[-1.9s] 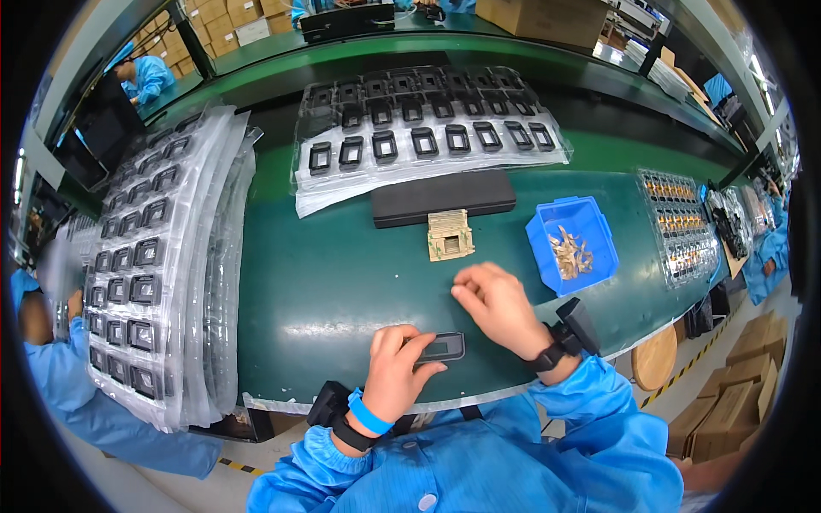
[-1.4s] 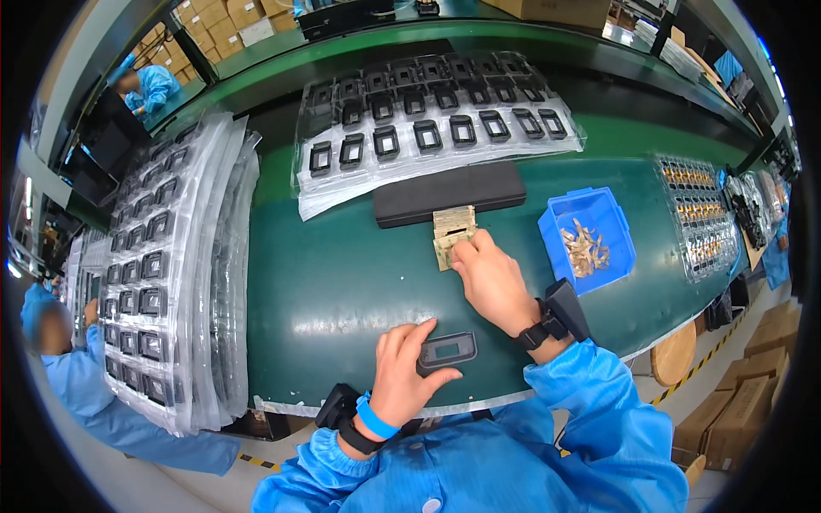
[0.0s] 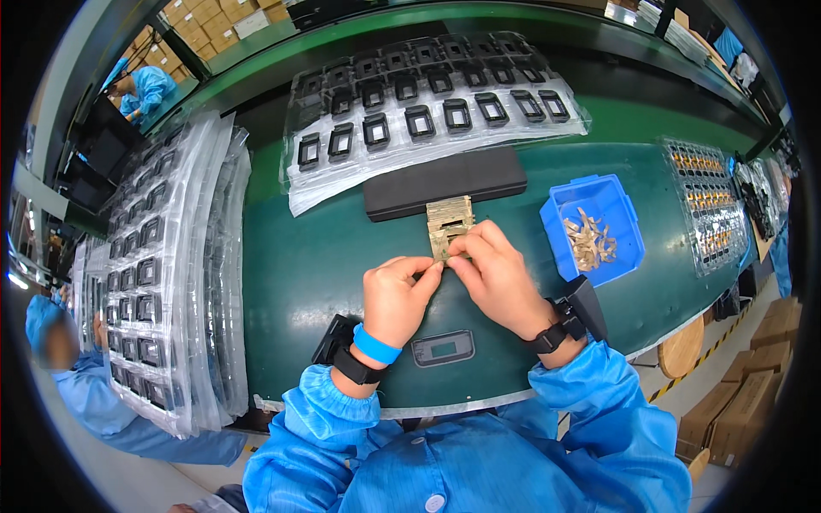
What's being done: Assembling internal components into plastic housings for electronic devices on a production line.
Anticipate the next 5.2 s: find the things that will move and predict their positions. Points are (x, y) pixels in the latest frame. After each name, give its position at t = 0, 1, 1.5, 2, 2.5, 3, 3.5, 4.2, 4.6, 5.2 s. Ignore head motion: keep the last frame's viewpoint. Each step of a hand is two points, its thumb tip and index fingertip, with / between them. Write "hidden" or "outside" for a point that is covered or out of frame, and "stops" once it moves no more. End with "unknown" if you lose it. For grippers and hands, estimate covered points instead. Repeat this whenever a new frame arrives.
black flexible circuit frame with tan backing: (449, 242) (462, 273) (502, 287) (522, 271) (625, 257) (636, 259) (633, 262) (497, 329) (485, 321) (447, 349)
left hand: (437, 272)/(433, 267) (438, 291)/(449, 301) (473, 304)/(479, 300) (510, 303)/(512, 303) (546, 271)/(541, 271) (566, 221)/(566, 213) (567, 218)/(572, 206) (476, 320)/(473, 322) (428, 370)/(416, 326) (433, 380)/(421, 360)
right hand: (457, 264)/(458, 254) (604, 222)/(600, 218) (534, 279)/(525, 285) (531, 315)/(536, 299) (628, 272)/(633, 266) (649, 277)/(654, 269) (645, 280)/(651, 271) (524, 320)/(530, 306) (507, 319)/(509, 320) (465, 349)/(470, 350)

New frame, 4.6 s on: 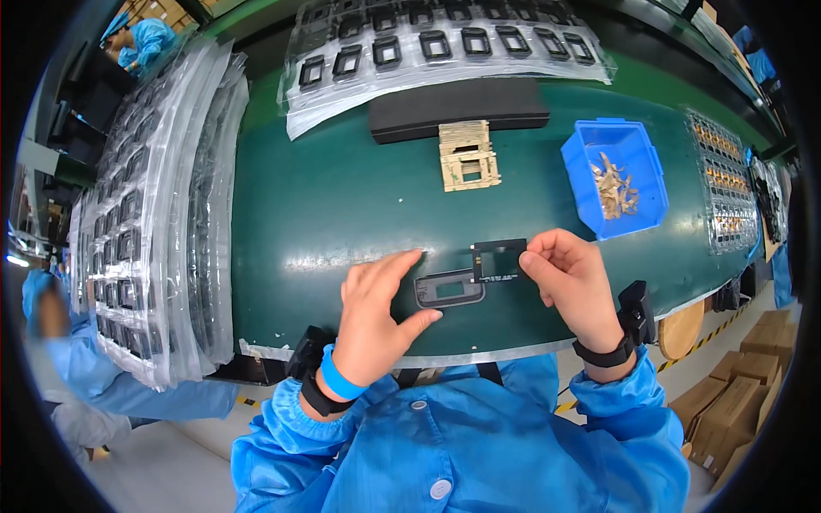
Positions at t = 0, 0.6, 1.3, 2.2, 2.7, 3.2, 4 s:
black flexible circuit frame with tan backing: (498, 260) (454, 292) (454, 293) (452, 294) (448, 286) (455, 291) (456, 289)
left hand: (430, 314)/(420, 261) (435, 326)/(423, 302) (436, 327)/(428, 309) (433, 328)/(435, 295) (452, 328)/(425, 281) (438, 271)/(442, 252) (443, 269)/(448, 254)
right hand: (522, 260)/(524, 262) (472, 293)/(477, 294) (474, 295)/(480, 295) (472, 297)/(479, 292) (494, 269)/(495, 261) (480, 277)/(475, 263) (476, 265)/(481, 266)

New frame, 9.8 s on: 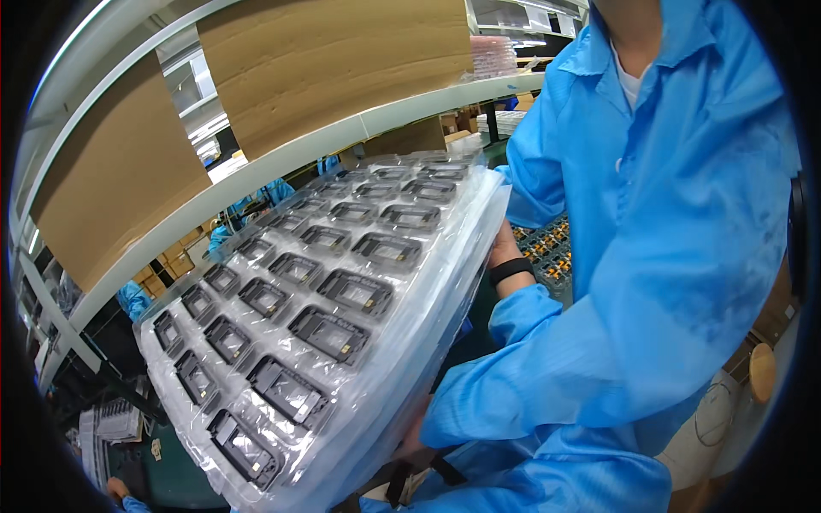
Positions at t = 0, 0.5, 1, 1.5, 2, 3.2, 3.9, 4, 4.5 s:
stack of clear trays of housings: (321, 308) (429, 278) (496, 181) (594, 139) (644, 98) hidden hidden hidden hidden
right hand: (470, 216)/(444, 219) (585, 199)/(561, 203) (648, 206)/(629, 210) (663, 214)/(643, 216) (642, 229)/(620, 232) (593, 377)/(581, 383) (539, 426)/(542, 428) (538, 431)/(544, 432) (632, 387)/(630, 394)

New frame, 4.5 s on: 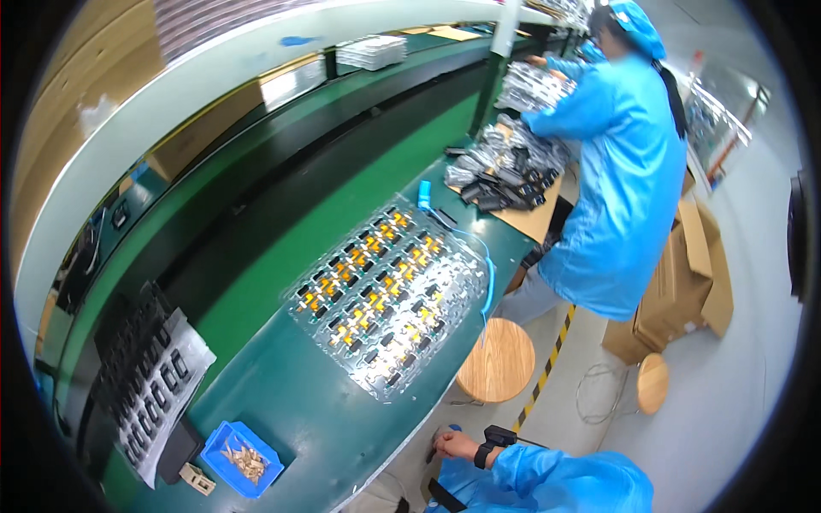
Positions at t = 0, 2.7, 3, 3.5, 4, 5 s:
black plastic housing: hidden (325, 396) (371, 451) outside outside outside
right hand: (434, 447)/(432, 451) (320, 392)/(316, 389) (372, 452)/(363, 452) outside outside outside

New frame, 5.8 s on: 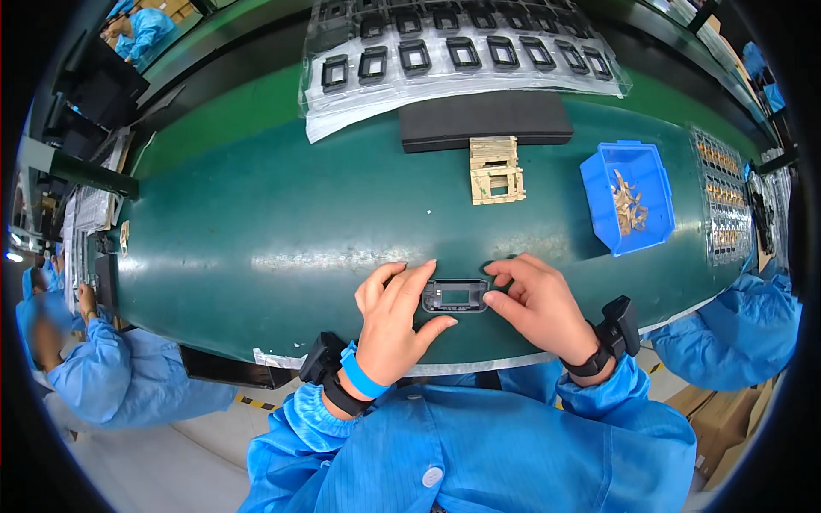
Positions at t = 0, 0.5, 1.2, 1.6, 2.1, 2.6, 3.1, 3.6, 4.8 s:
black plastic housing: (455, 296) (463, 303) (462, 305) (462, 305) (446, 300) (448, 300) (430, 306) (425, 301) (454, 294)
left hand: (448, 329)/(430, 269) (442, 315)/(434, 286) (448, 288)/(447, 274) (451, 289)/(449, 276) (441, 328)/(449, 317) (443, 331)/(450, 320) (445, 329)/(455, 313) (446, 331)/(455, 312) (429, 292)/(431, 270)
right hand: (492, 302)/(492, 278) (496, 285)/(489, 270) (483, 286)/(483, 275) (480, 285)/(489, 288) (489, 302)/(485, 289) (491, 308)/(465, 294) (448, 301)/(437, 296) (445, 294)/(439, 289) (503, 283)/(499, 272)

